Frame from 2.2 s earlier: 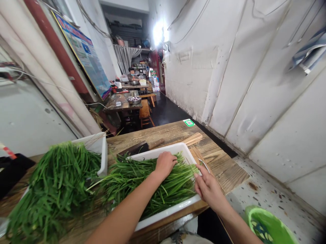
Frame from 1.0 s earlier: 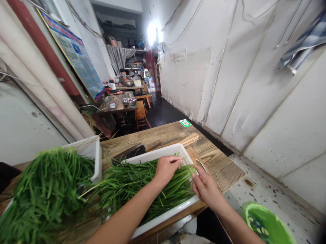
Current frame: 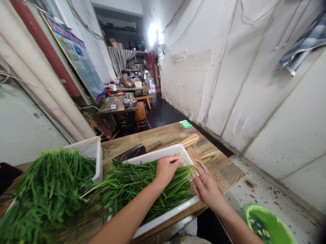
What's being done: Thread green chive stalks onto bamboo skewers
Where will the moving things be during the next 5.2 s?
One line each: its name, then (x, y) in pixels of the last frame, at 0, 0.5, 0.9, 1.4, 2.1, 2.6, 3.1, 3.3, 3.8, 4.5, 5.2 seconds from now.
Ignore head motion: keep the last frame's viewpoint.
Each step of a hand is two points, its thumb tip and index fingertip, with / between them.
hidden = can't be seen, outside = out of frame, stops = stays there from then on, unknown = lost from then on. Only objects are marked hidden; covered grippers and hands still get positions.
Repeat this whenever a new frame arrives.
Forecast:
left hand: (181, 160)/(183, 159) (184, 169)/(190, 168) (173, 159)/(175, 157) unknown

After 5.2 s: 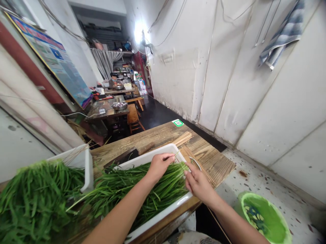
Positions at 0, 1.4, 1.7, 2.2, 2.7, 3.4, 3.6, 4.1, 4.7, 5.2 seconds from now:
left hand: (175, 157)/(176, 156) (176, 158)/(176, 157) (175, 159)/(176, 157) (177, 167)/(181, 165) (168, 159)/(169, 162) (167, 155)/(169, 158) (171, 157)/(173, 157) (175, 158)/(176, 156) stops

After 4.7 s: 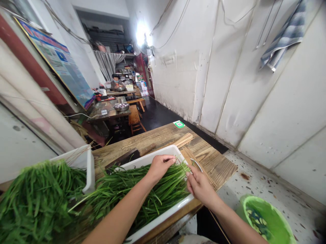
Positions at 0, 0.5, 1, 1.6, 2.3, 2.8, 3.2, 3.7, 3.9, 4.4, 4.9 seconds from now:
left hand: (176, 160)/(177, 158) (176, 160)/(177, 158) (178, 163)/(180, 162) (173, 161)/(173, 163) (173, 160)/(178, 161) (175, 161)/(179, 159) (174, 161)/(177, 159) (174, 161)/(176, 159) (174, 161)/(177, 159) (172, 165)/(181, 165) (170, 163)/(171, 164)

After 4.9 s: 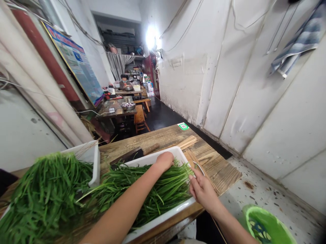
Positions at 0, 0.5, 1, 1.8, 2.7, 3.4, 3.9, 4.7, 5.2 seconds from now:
left hand: (173, 164)/(174, 166) (172, 160)/(174, 158) (175, 165)/(176, 166) (176, 168)/(179, 167) (179, 161)/(181, 162) (181, 161)/(182, 164) (182, 161)/(182, 165) (182, 162)/(183, 165) (176, 164)/(182, 163)

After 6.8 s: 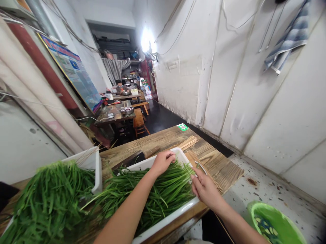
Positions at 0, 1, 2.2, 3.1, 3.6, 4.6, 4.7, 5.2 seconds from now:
left hand: (175, 157)/(177, 160) (180, 163)/(181, 161) (174, 160)/(177, 161) (172, 166)/(172, 167) (176, 160)/(176, 158) (182, 162)/(182, 164) stops

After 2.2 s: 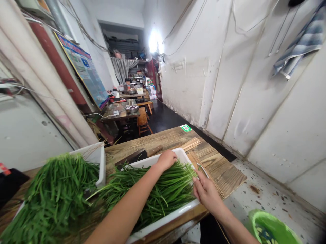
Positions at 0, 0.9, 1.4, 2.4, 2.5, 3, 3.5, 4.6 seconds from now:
left hand: (176, 160)/(178, 161) (173, 166)/(173, 166) (178, 160)/(178, 158) (184, 162)/(184, 164) (185, 163)/(185, 164) (185, 162)/(185, 163) (186, 163)/(186, 166) (181, 168)/(176, 173)
right hand: (191, 176)/(187, 171) (191, 176)/(187, 172) (191, 176)/(186, 172) (191, 175)/(186, 171) (191, 175)/(186, 171) (191, 175)/(186, 171) (191, 175)/(186, 171) (194, 184)/(188, 191)

